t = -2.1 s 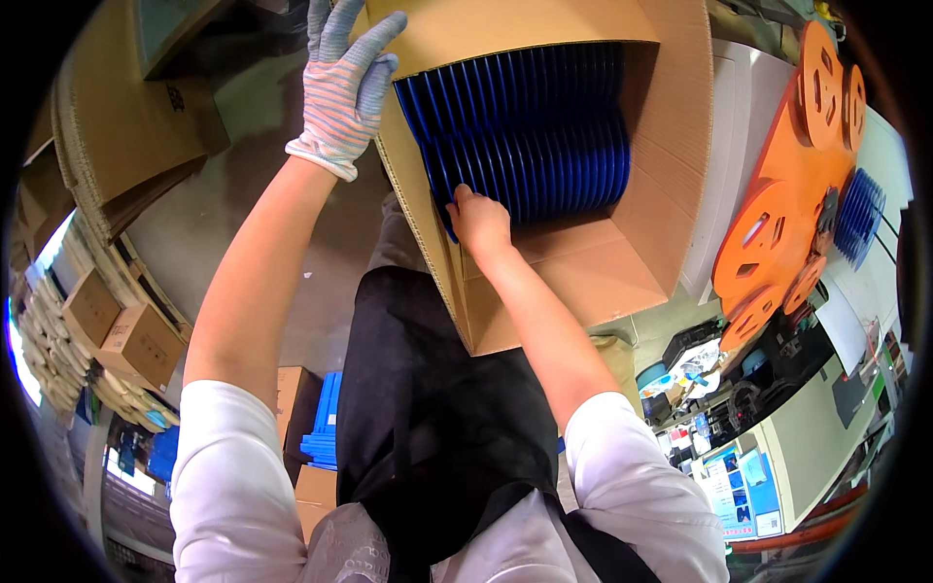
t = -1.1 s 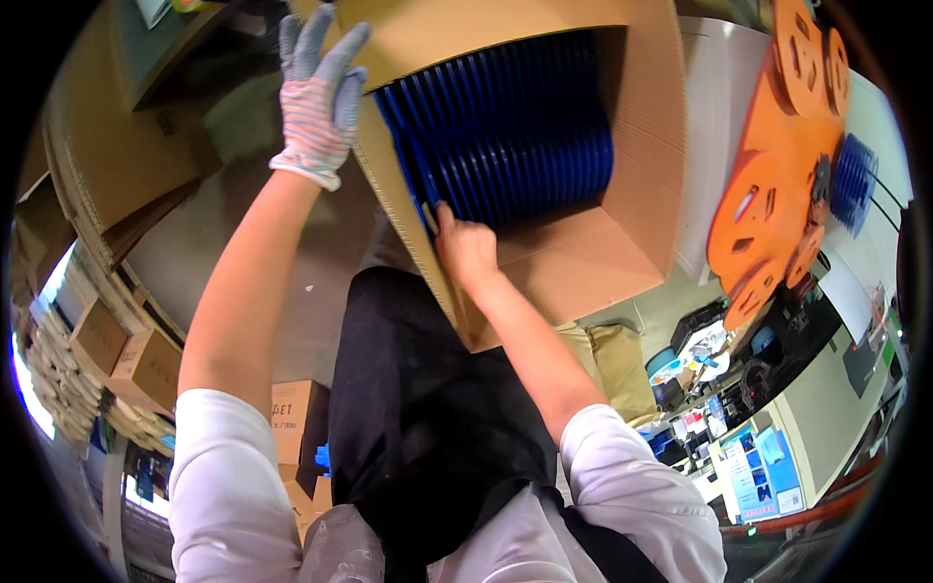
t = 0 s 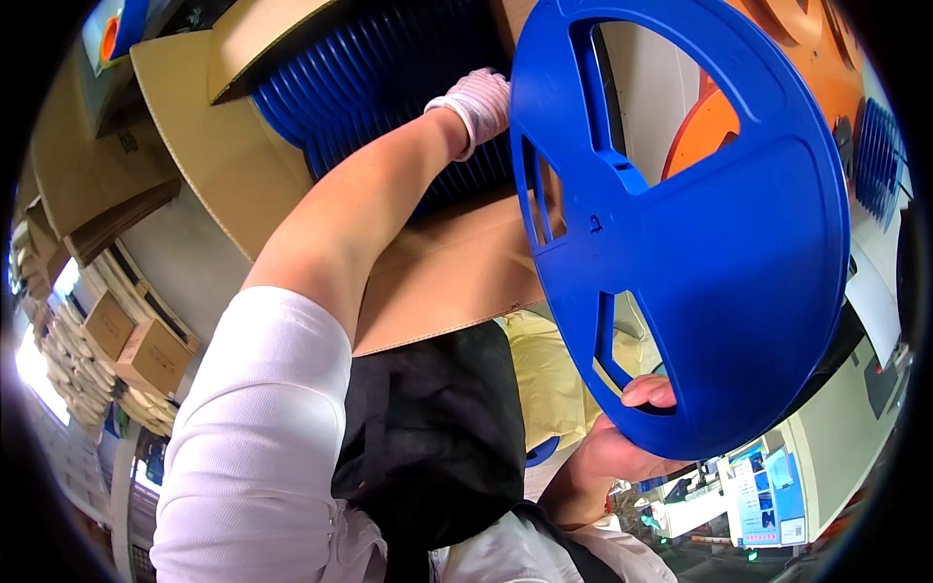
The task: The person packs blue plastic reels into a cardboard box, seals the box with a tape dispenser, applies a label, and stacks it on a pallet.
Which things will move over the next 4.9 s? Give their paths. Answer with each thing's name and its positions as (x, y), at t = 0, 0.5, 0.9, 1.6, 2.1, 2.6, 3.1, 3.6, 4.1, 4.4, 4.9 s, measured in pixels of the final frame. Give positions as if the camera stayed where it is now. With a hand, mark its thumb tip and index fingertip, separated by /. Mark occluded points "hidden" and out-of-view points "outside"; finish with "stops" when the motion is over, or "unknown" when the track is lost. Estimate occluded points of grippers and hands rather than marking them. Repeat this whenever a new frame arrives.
blue plastic reel: (656, 219) (608, 183) (519, 112) (497, 114) (507, 106) (485, 111) (451, 104) (451, 104) hidden hidden hidden
blue plastic reel: hidden (488, 109) (420, 157) (385, 179) (379, 184) (361, 189) (364, 187) (335, 184) (493, 150) (441, 169) (423, 180)
left hand: (511, 106)/(509, 99) (489, 155)/(490, 156) (415, 259)/(425, 235) (382, 307)/(387, 273) (369, 297)/(369, 281) (344, 285)/(351, 268) (350, 292)/(352, 275) (344, 326)/(356, 284) (340, 200)/(326, 162) (336, 190)/(328, 152) (338, 180)/(326, 162)
right hand: (683, 407)/(660, 390) (635, 377)/(638, 339) (582, 179)/(579, 155) (559, 158)/(562, 134) (562, 142)/(569, 120) (548, 166)/(548, 145) (497, 162)/(523, 115) (348, 349)/(367, 264) (597, 324)/(559, 317) (542, 339)/(508, 307) (514, 359)/(483, 285)

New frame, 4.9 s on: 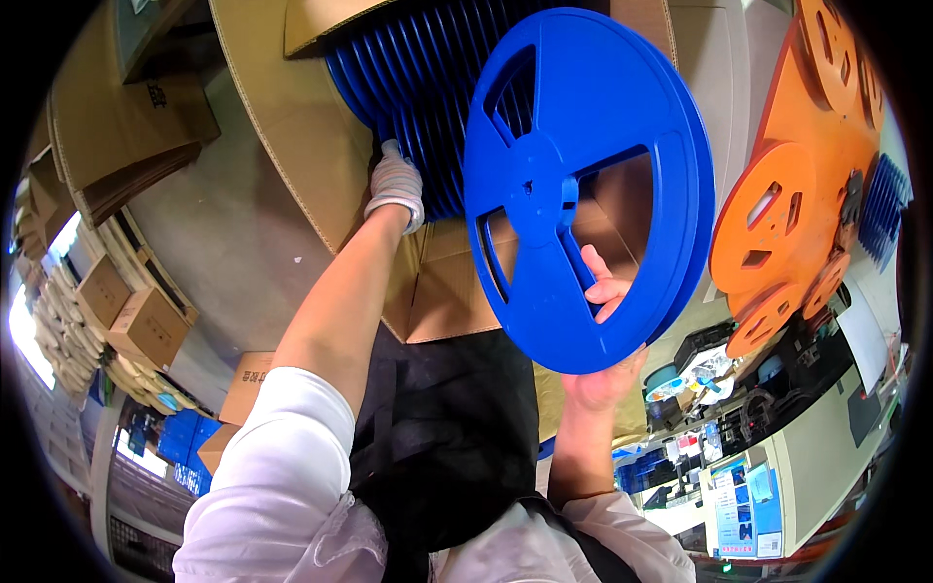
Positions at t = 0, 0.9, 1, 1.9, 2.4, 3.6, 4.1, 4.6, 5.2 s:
open cardboard box: (445, 124) (445, 124) (445, 124) (445, 124) (459, 128) (455, 117) (457, 119) (454, 117) (410, 96)
blue plastic reel: (576, 189) (395, 167) (382, 167) (378, 167) (378, 167) hidden hidden hidden hidden
left hand: (399, 162)/(386, 142) (460, 210)/(441, 191) (461, 206)/(445, 188) (362, 274)/(353, 239) (282, 65)/(231, 45) (276, 64)/(235, 46) (280, 57)/(245, 36) (281, 54)/(246, 34) (276, 59)/(241, 40)
right hand: (639, 350)/(608, 287) (430, 282)/(429, 265) (407, 282)/(414, 261) (511, 316)/(522, 281) (511, 302)/(511, 274) (507, 298)/(510, 286) (511, 298)/(518, 288) (473, 265)/(484, 235) (405, 148)/(407, 137)

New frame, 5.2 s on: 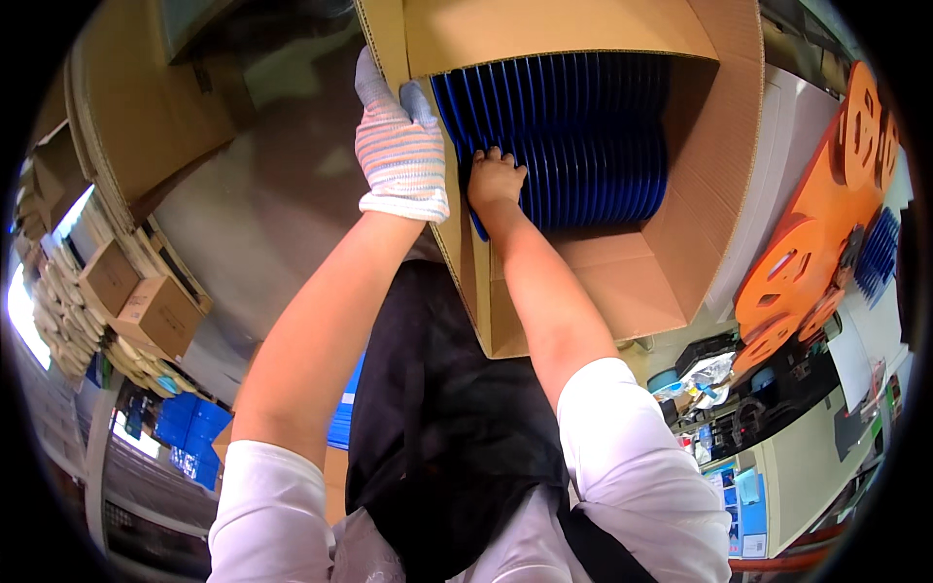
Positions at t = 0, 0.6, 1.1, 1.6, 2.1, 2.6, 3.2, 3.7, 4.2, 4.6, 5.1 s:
open cardboard box: (561, 163) (557, 156) (566, 166) (567, 155) (568, 153) (571, 166) (563, 187) (568, 186) (591, 184) (575, 152) (572, 152)
left hand: (415, 82)/(370, 48) (404, 90)/(362, 51) (407, 83)/(363, 51) (406, 82)/(363, 51) (392, 88)/(352, 53) (393, 84)/(361, 57) (430, 249)/(418, 242) (430, 238)/(417, 228) (448, 299)/(446, 291) (453, 284)/(444, 276) (464, 292)/(452, 279)
right hand: (483, 171)/(483, 159) (478, 231)/(476, 207) (563, 183)/(583, 149) (553, 187)/(573, 162) (573, 208)/(591, 168) (708, 190)/(725, 193) (687, 208)/(695, 220) (675, 244)/(689, 245) (693, 288)/(705, 307) (665, 275)/(676, 277) (661, 292)/(674, 297)

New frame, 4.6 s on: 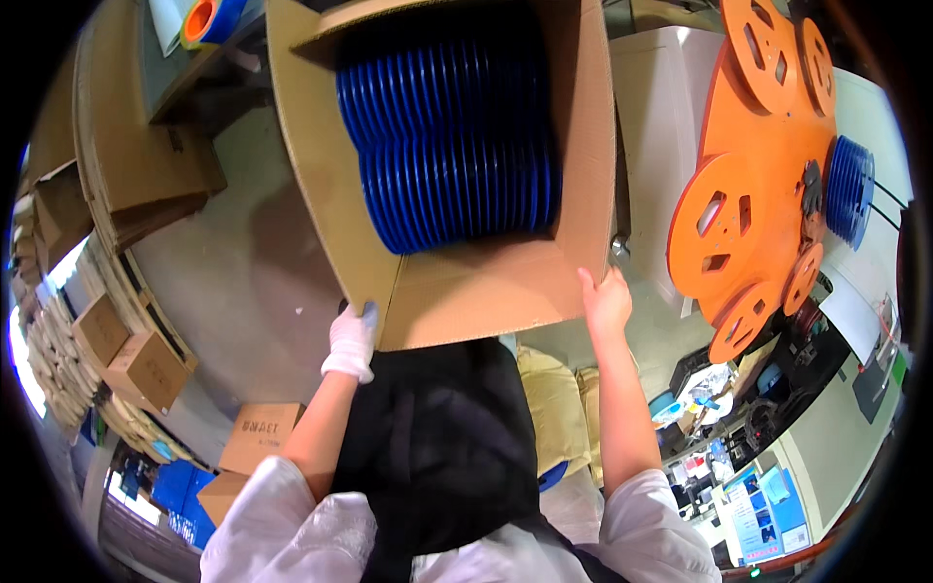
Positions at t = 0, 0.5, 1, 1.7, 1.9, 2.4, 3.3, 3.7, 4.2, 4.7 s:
open cardboard box: (455, 160) (450, 161) (457, 162) (447, 150) (441, 153) (446, 138) (447, 121) (457, 131) (468, 121) (467, 94)
left hand: (372, 303)/(368, 300) (383, 310)/(375, 302) (388, 306)/(378, 294) (313, 182)/(268, 141) (308, 49)/outside (305, 65)/(330, 46) (297, 71)/(312, 52) (353, 60)/(376, 55) (365, 56)/(391, 41) (446, 25)/outside
right hand: (586, 265)/(604, 268) (585, 283)/(604, 287) (588, 272)/(601, 277) (516, 327)/(549, 329) (465, 297)/(507, 326) (447, 212)/(477, 214) (368, 93)/(394, 35) (405, 97)/(404, 61) (434, 184)/(448, 136) (578, 91)/(592, 85)

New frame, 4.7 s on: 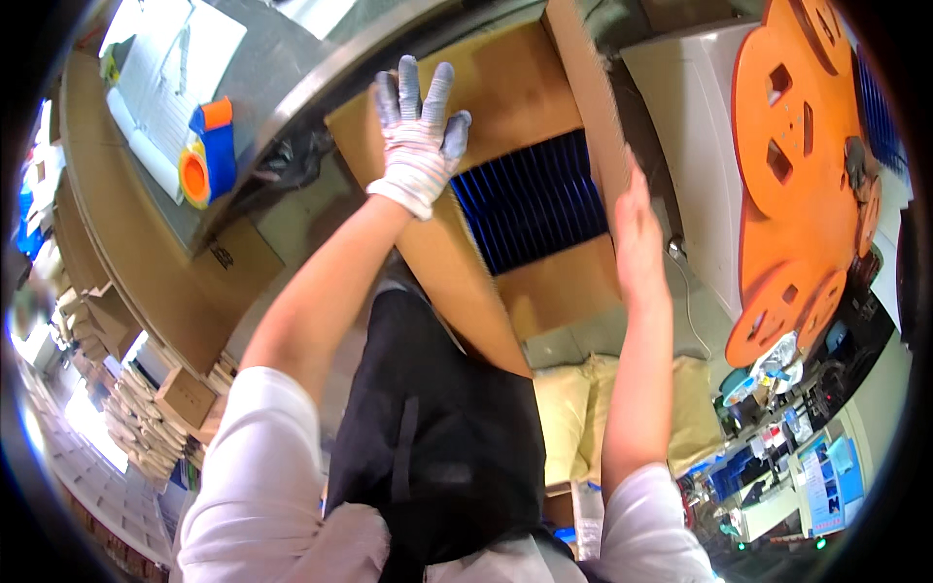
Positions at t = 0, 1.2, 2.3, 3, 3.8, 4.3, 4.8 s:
open cardboard box: (503, 189) (475, 227) stops
left hand: (459, 116)/(444, 69) (308, 156)/(303, 124) (422, 343)/(415, 330) stops
right hand: (618, 196)/(630, 159) (493, 308)/(506, 269) (592, 222)/(597, 214) (574, 220)/(573, 212) (548, 221)/(543, 220) (537, 229)/(536, 223) (525, 235)/(524, 230)

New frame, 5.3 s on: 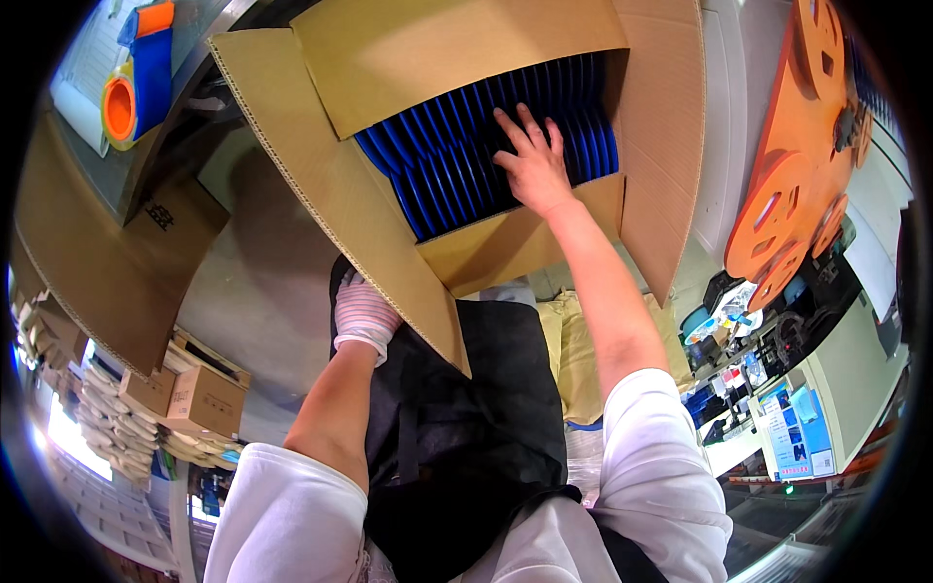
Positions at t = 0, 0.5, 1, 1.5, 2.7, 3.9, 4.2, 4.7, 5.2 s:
open cardboard box: (474, 149) (474, 149) (474, 149) (474, 149) (474, 149) (474, 149) (474, 149) (474, 149) (492, 87)
blue and orange tape dispenser: (138, 80) (138, 80) (138, 80) (138, 80) (138, 80) (138, 80) (138, 80) (149, 81) (263, 308)
left hand: (402, 288)/(390, 267) (402, 287)/(390, 266) (401, 286)/(389, 266) (402, 286)/(392, 268) (407, 294)/(392, 271) (398, 285)/(385, 270) (357, 268)/(347, 245) (318, 238)/(341, 226) (260, 131)/(237, 83)
right hand: (510, 165)/(505, 165) (494, 173)/(484, 171) (476, 180)/(471, 173) (460, 190)/(457, 181) (436, 190)/(440, 185) (430, 233)/(436, 205) (387, 220)/(384, 170) (163, 96)/(200, 33) (326, 322)/(301, 194)

